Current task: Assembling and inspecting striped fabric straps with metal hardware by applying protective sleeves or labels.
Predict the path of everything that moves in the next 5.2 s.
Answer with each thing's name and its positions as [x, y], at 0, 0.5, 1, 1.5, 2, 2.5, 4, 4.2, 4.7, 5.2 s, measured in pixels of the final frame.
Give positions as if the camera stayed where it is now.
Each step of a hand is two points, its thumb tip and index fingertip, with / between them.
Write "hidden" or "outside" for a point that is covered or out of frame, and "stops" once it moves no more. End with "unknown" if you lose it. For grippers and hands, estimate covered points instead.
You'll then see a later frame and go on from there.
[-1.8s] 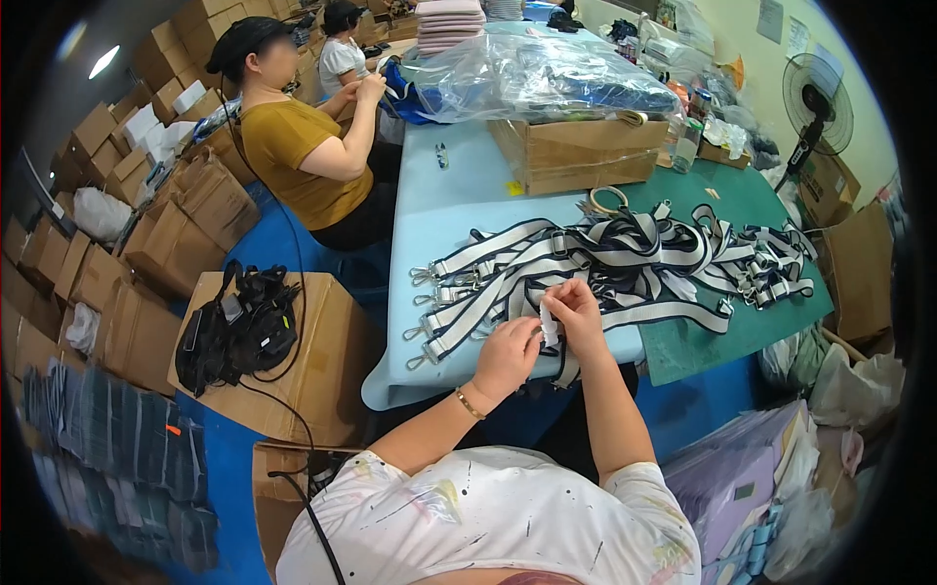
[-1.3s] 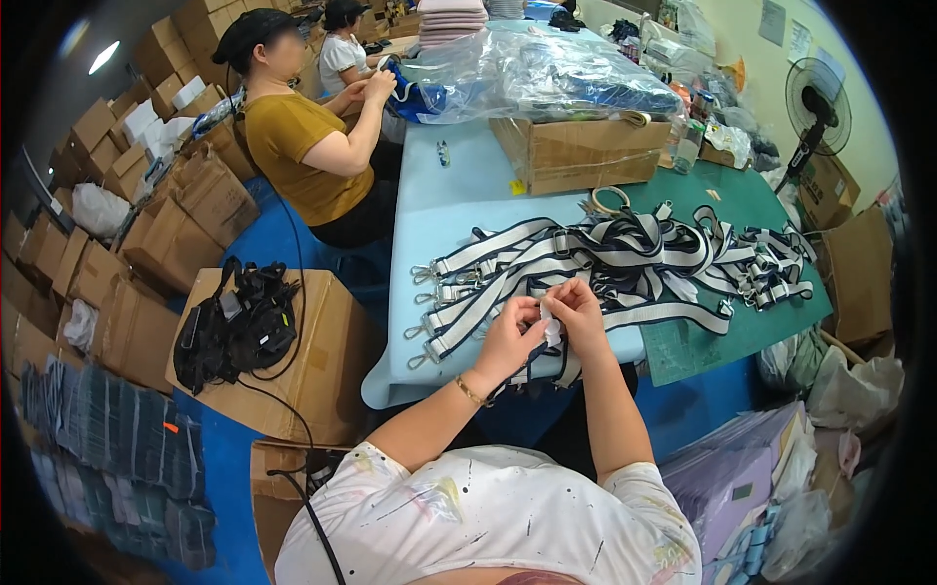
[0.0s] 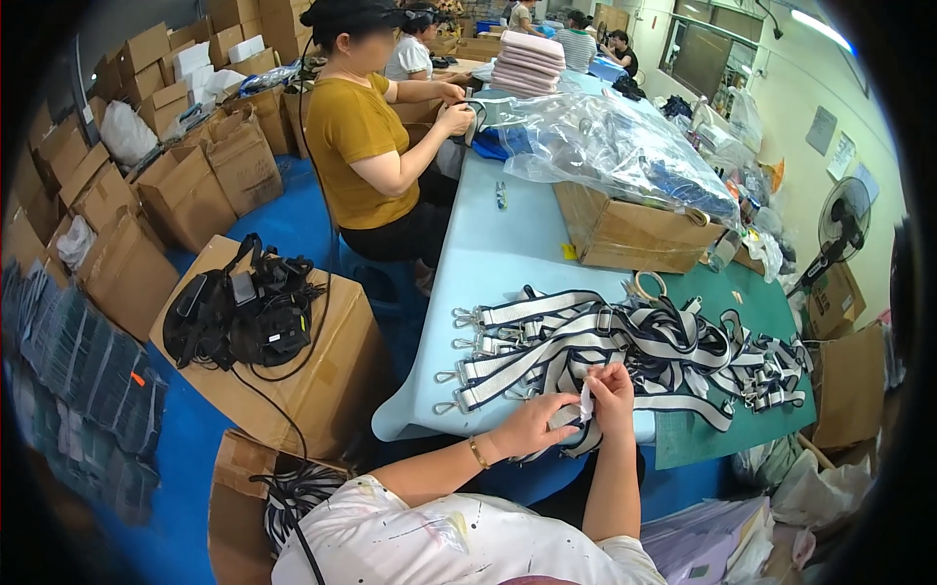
small white sleeve label: [586, 401] [587, 402] [587, 401] [586, 400] [584, 401] [584, 401] [578, 395] [577, 399] [568, 401] [565, 393]
left hand: [573, 431]/[577, 400] [573, 431]/[581, 403] [571, 431]/[583, 407] [571, 431]/[584, 407] [570, 431]/[583, 408] [568, 431]/[581, 408] [560, 419]/[562, 396] [560, 420]/[569, 400] [560, 401]/[559, 397] [571, 401]/[558, 402]
right hand: [588, 380]/[603, 376] [590, 381]/[603, 376] [589, 382]/[602, 377] [588, 381]/[601, 378] [587, 380]/[600, 377] [586, 380]/[598, 377] [579, 372]/[589, 370] [578, 374]/[580, 366] [565, 382]/[564, 371] [567, 379]/[567, 374]

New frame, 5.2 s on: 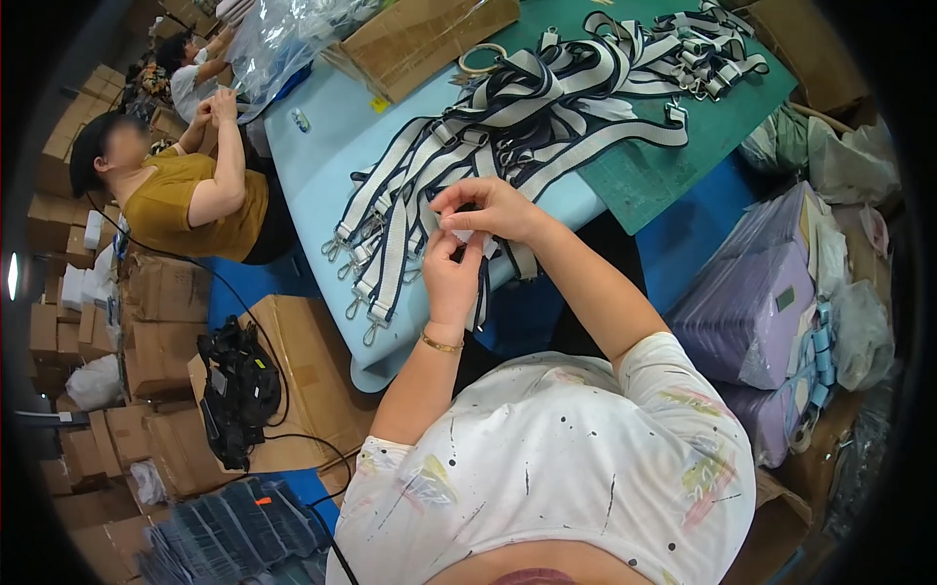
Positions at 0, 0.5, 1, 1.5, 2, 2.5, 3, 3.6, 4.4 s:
small white sleeve label: [463, 234] [479, 242] [479, 239] [474, 233] [475, 228] [470, 221] [471, 215] [474, 223] [486, 246]
left hand: [479, 235]/[470, 244] [472, 256]/[469, 243] [477, 244]/[452, 225] [473, 248]/[461, 232] [478, 252]/[466, 237] [510, 254]/[488, 229] [504, 257]/[484, 226] [494, 260]/[463, 235] [488, 259]/[459, 234]
right hand: [445, 224]/[444, 218] [454, 222]/[463, 218] [458, 224]/[465, 218] [447, 216]/[452, 213] [450, 211]/[460, 209] [453, 209]/[461, 211] [458, 202]/[465, 206] [453, 194]/[454, 199] [474, 240]/[471, 228]

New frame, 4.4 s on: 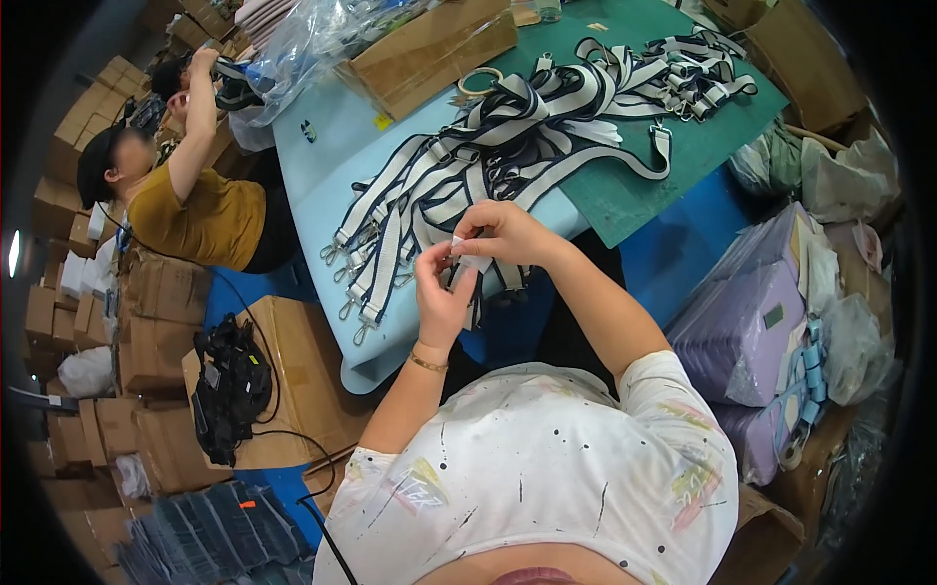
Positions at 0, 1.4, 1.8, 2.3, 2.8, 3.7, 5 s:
white and navy striped strap: [539, 186] [507, 213] [507, 218] [551, 222] hidden [697, 16] hidden
small white sleeve label: [471, 256] [465, 267] [460, 275] [501, 296] hidden outside hidden
left hand: [473, 268]/[448, 244] [470, 266]/[478, 251] [476, 279]/[459, 244] [510, 311]/[511, 290] [471, 264]/[464, 231] [452, 290]/[446, 268] [482, 279]/[465, 247]
right hand: [460, 249]/[458, 239] [484, 276]/[481, 271] [482, 279]/[483, 251] [523, 276]/[512, 258] unknown

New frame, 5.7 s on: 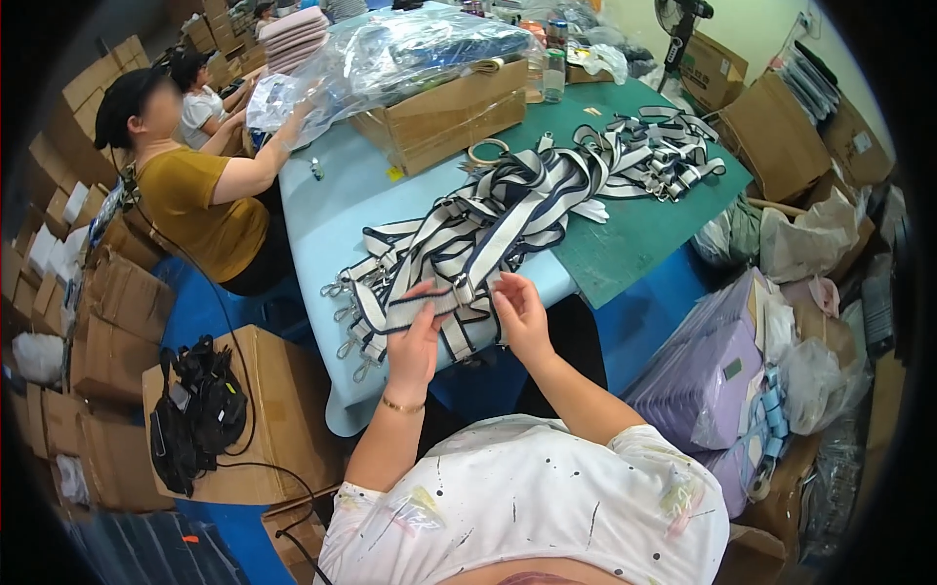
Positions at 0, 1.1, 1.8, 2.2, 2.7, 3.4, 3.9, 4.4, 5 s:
white and navy striped strap: [480, 268] [560, 158] [461, 289] [499, 330] [535, 354] [589, 340] [592, 321] [567, 355] [556, 371]
left hand: [427, 307]/[428, 284] [394, 333]/[382, 320] [466, 338]/[469, 332] [528, 387]/[525, 373] [560, 381]/[550, 301] [544, 372]/[542, 322] [413, 354]/[404, 302] [499, 373]/[494, 288] [527, 424]/[560, 362]
right hand: [494, 295]/[494, 277] [624, 103]/[564, 57] [486, 318]/[480, 305] [529, 360]/[537, 313] [538, 373]/[544, 316] [607, 355]/[606, 279] [749, 322]/[772, 236] [651, 359]/[644, 287] [600, 349]/[598, 320]

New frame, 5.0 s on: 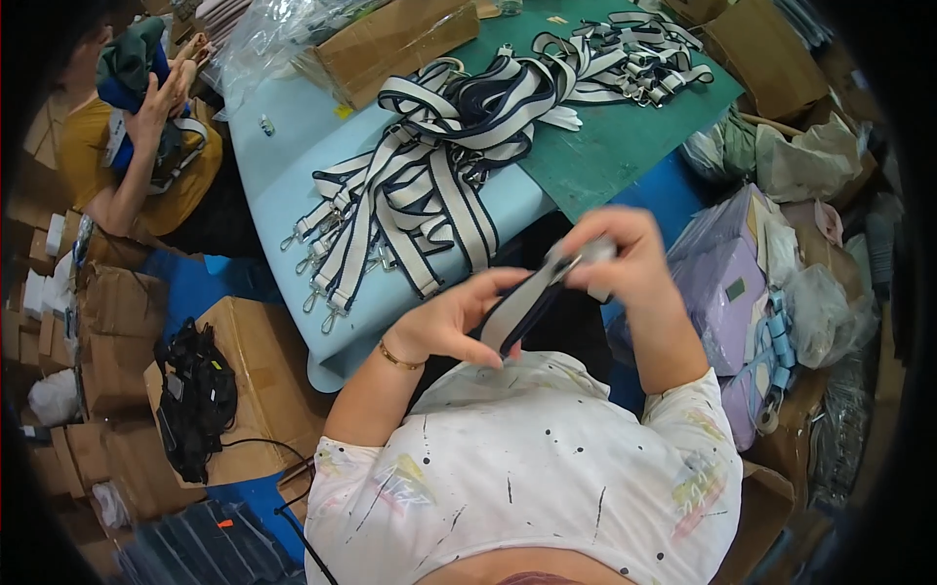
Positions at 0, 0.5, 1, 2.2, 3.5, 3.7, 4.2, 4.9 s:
white and navy striped strap: [527, 304] [518, 248] [475, 347] [465, 367] [466, 372] [490, 365] [492, 362] [504, 288]
left hand: [499, 368]/[535, 292] [433, 364]/[449, 346] [383, 397]/[399, 394] [450, 363]/[479, 354] [475, 362]/[479, 366] [481, 371]/[482, 372] [471, 383]/[486, 377] [358, 307]/[373, 296]
right hand: [576, 277]/[571, 242] [638, 225]/[654, 204] [583, 323]/[555, 287] [470, 389]/[442, 348] [483, 376]/[454, 341] [489, 384]/[460, 326] [526, 355]/[500, 337] [621, 301]/[604, 274]

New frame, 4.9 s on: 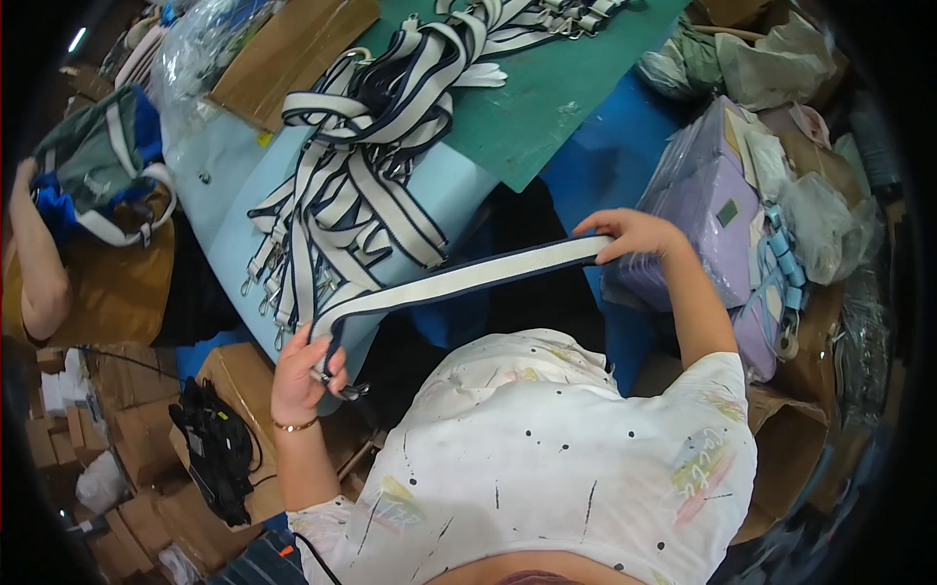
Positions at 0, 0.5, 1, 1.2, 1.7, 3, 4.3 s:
white and navy striped strap: [461, 278] [450, 173] [461, 182] [447, 210] [444, 209] [467, 186] [480, 200]
left hand: [319, 337]/[332, 321] [345, 308]/[358, 292] [398, 324]/[408, 298] [417, 326]/[425, 302] [399, 311]/[440, 292] [450, 336]/[462, 320] [475, 307]/[464, 264]
right hand: [597, 259]/[575, 232] [558, 53]/[554, 39] [434, 301]/[432, 300] [443, 282]/[437, 277] [456, 366]/[420, 353] [477, 262]/[468, 259] [495, 268]/[499, 217]

